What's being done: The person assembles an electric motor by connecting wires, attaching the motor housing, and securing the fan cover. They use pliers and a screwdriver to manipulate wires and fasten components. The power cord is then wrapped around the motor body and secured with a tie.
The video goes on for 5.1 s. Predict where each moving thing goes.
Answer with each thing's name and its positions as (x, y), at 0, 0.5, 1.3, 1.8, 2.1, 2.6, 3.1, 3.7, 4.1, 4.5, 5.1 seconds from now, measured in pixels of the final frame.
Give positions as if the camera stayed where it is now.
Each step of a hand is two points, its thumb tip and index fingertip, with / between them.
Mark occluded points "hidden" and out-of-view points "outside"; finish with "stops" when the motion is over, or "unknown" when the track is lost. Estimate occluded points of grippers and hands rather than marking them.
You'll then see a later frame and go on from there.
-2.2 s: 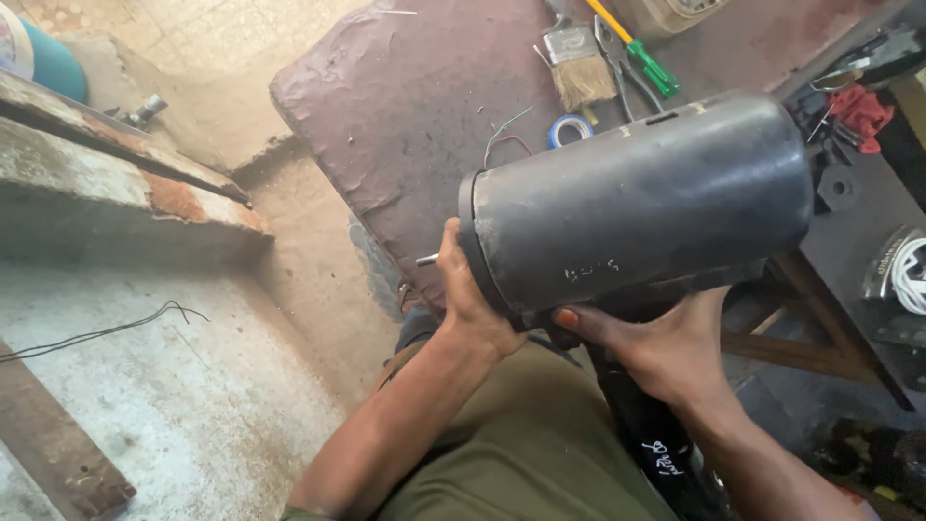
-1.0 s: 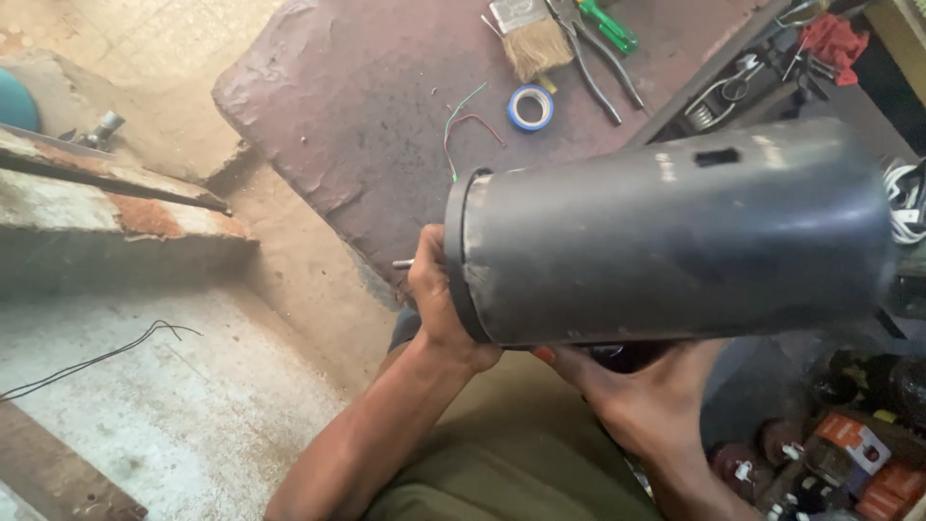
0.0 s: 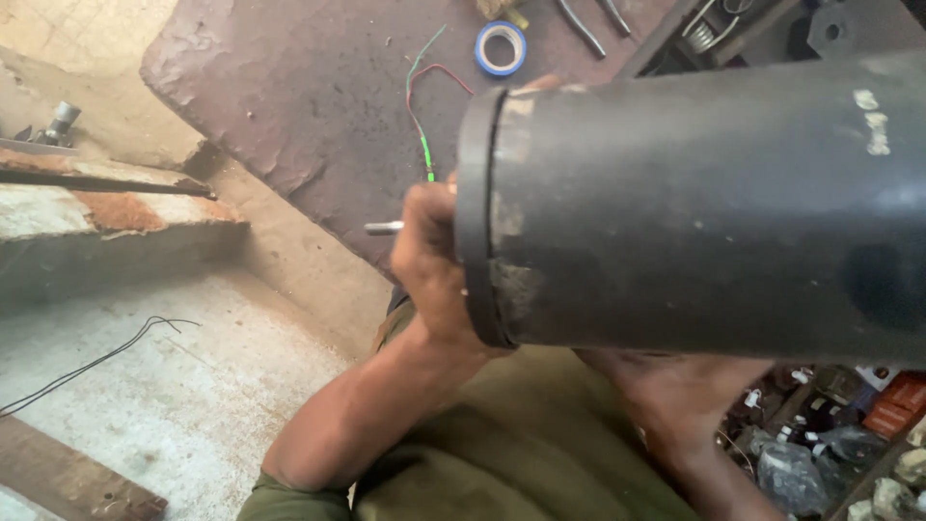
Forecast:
black fan motor with neck: (694, 217) (687, 188) (678, 209) (618, 166) (616, 193) (623, 229) (624, 248) (619, 225) (507, 362) (495, 329) (545, 337)
left hand: (488, 202)/(491, 218) (402, 153)/(461, 165) (395, 207)/(499, 87) (388, 191)/(451, 198) (373, 220)/(403, 269) (319, 216)/(424, 214) (352, 283)/(435, 286) (383, 287)/(454, 284) (395, 262)/(457, 254) (471, 237)/(526, 217) (499, 160)/(596, 193)
right hand: (619, 305)/(692, 235) (662, 316)/(738, 231) (619, 311)/(680, 231) (624, 326)/(678, 248) (638, 340)/(691, 263) (655, 352)/(708, 279) (657, 357)/(708, 292) (649, 356)/(697, 305) (575, 342)/(618, 311) (522, 368)/(558, 353) (577, 389)/(611, 375)

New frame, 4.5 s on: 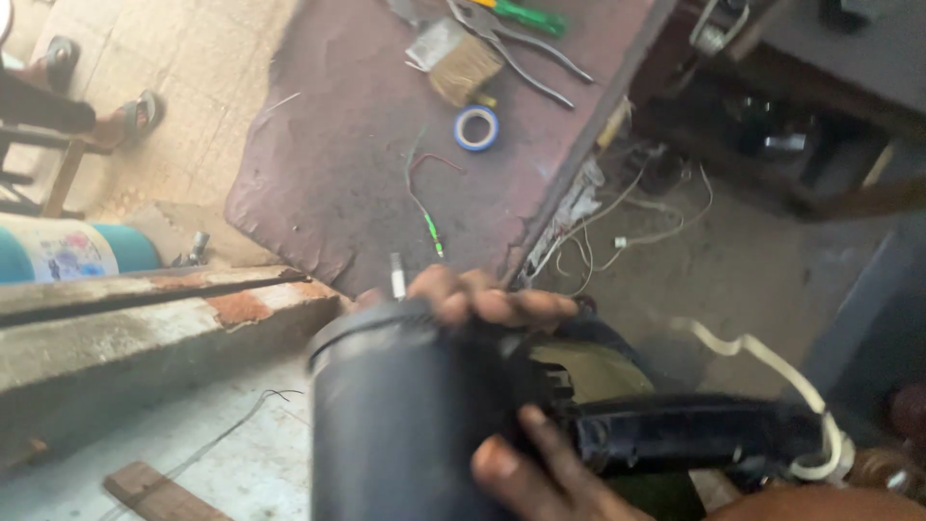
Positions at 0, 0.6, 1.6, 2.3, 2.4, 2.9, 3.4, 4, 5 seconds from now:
black fan motor with neck: (434, 427) (472, 434) (466, 473) (533, 398) (583, 362) (561, 308) (408, 279) (330, 291) (293, 298)
left hand: (355, 370)/(382, 354) (364, 306)/(440, 324) (385, 403)/(435, 368) (397, 382)/(459, 298) (425, 316)/(505, 257) (445, 311)/(482, 258) (360, 414)/(325, 299) (309, 381)/(216, 340) (316, 348)/(208, 319)
right hand: (507, 446)/(533, 431) (559, 467)/(582, 452) (562, 402)/(574, 400) outside/(542, 402) outside/(503, 353) (564, 430)/(606, 313) (488, 375)/(457, 249) (439, 290)/(418, 317) (333, 343)/(334, 241)

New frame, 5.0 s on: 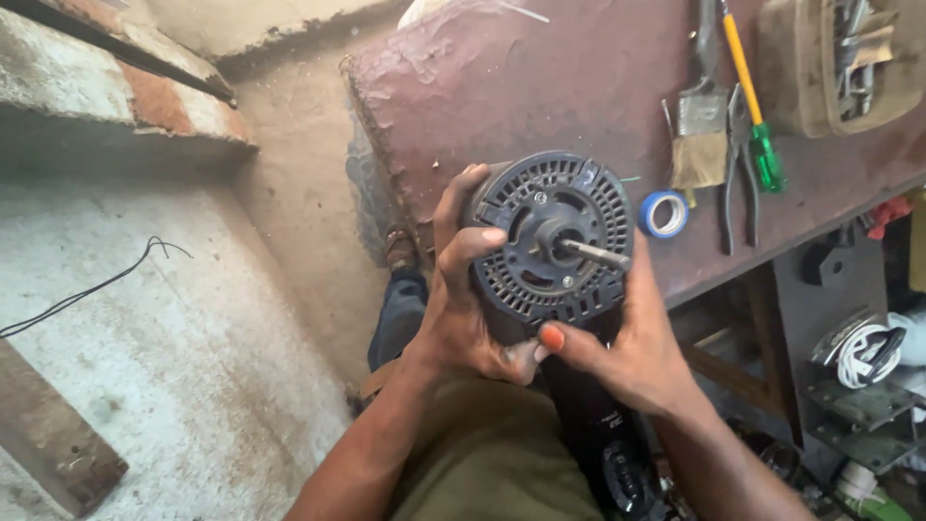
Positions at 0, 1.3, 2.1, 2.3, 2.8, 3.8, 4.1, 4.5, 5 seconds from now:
black fan motor with neck: (557, 260) (590, 270) (594, 303) (583, 279) (583, 281) (585, 283) (588, 282) (599, 295) (594, 291)
small yellow screwdriver: (690, 195) hidden (764, 236) (775, 353) (629, 409) (643, 393) (784, 377) (792, 304) (724, 235)
left hand: (559, 339)/(494, 231) (575, 347)/(510, 235) (593, 368)/(574, 288) (583, 349)/(568, 286) (587, 366)/(568, 284) (583, 356)/(567, 285) (589, 350)/(572, 279) (591, 365)/(506, 256) (591, 354)/(460, 238)
right hand: (556, 334)/(602, 216) (708, 194)/(723, 189) (767, 243)/(768, 230) (797, 398)/(792, 337) (677, 446)/(657, 366) (695, 405)/(688, 360) (783, 379)/(788, 341) (784, 317)/(799, 283) (658, 296)/(652, 268)

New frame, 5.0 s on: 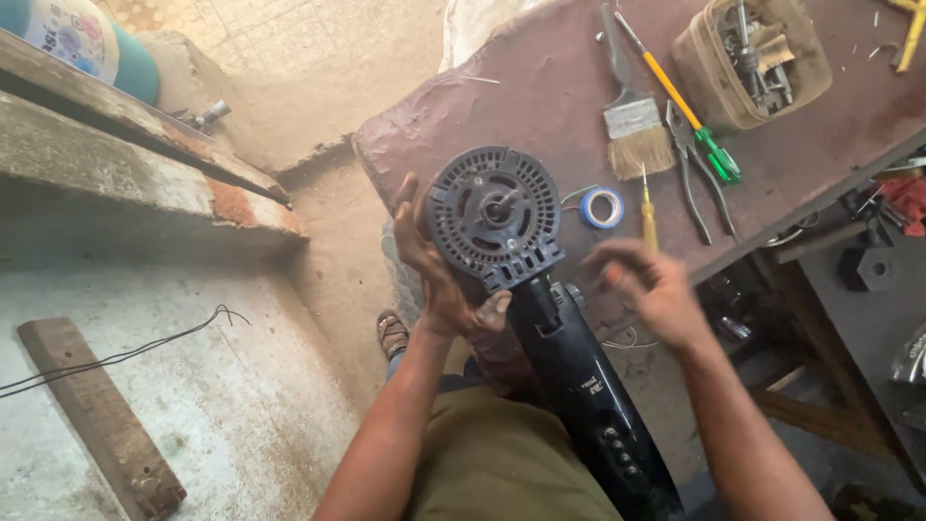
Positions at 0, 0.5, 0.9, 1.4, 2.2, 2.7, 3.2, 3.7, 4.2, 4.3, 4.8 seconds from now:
black fan motor with neck: (499, 239) (515, 240) (508, 239) (488, 218) (483, 227) (503, 230) (504, 237) (512, 247) (521, 247) stops
small yellow screwdriver: (648, 217) (651, 221) (666, 174) (485, 175) (491, 176) (501, 175) (510, 90) (649, 202) (666, 210) stops
left hand: (509, 291)/(397, 209) (512, 299)/(454, 207) (464, 227)/(457, 211) (460, 217)/(446, 182) (456, 210)/(451, 190) (467, 204)/(458, 173) (460, 199)/(458, 179) (449, 201)/(459, 187) (457, 203)/(465, 188) stops
right hand: (605, 276)/(600, 256) (646, 237)/(669, 223) (683, 193)/(674, 160) (541, 192)/(490, 165) (535, 188)/(487, 163) (544, 169)/(510, 155) (561, 116)/(532, 82) (645, 214)/(663, 184) (565, 245)/(571, 251) (572, 249)/(566, 248) (595, 343)/(539, 328)

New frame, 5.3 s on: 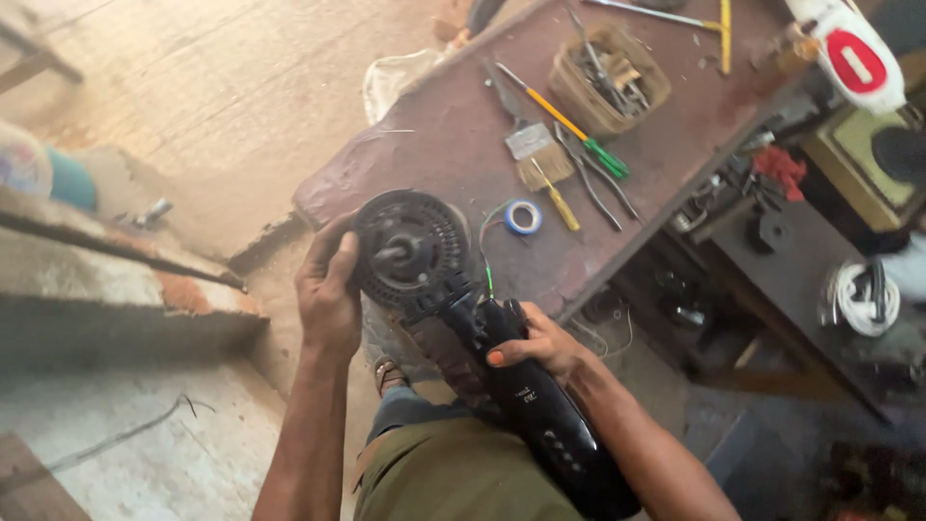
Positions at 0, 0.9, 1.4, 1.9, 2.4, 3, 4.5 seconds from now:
black fan motor with neck: (420, 272) (462, 228) (494, 379) (617, 274) (717, 348) (789, 354) (669, 386)
cream power cord: hidden hidden (571, 439) (613, 424) outside (725, 360) (808, 508)
left hand: (348, 241)/(357, 217) (472, 300)/(447, 271) (532, 293)/(494, 246) (611, 338)/(549, 266) (684, 459)/(621, 310) (711, 385)/(660, 234) (630, 464)/(605, 336)
right hand: (499, 358)/(468, 327) (488, 373)/(522, 294) (550, 443)/(538, 403) (686, 464)/(676, 446) outside (635, 440)/(631, 392) outside

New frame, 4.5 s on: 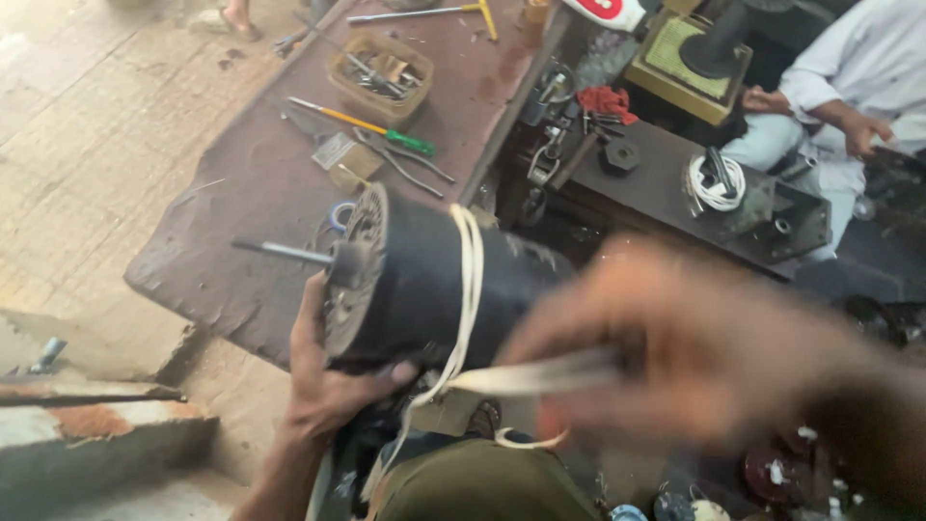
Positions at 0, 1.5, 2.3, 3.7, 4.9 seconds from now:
black fan motor with neck: (434, 289) (437, 287) (486, 323) (471, 284) (474, 308)
cream power cord: (466, 318) (446, 295) (490, 323) (502, 281) (506, 327)
left hand: (410, 372)/(368, 272) (405, 333)/(371, 282) (442, 357)/(415, 293) (441, 340)/(407, 261) (424, 363)/(397, 266)
right hand: (559, 427)/(515, 399) (440, 467)/(414, 404) (455, 391)/(445, 368) (534, 216)/(530, 206) (440, 336)/(431, 324)

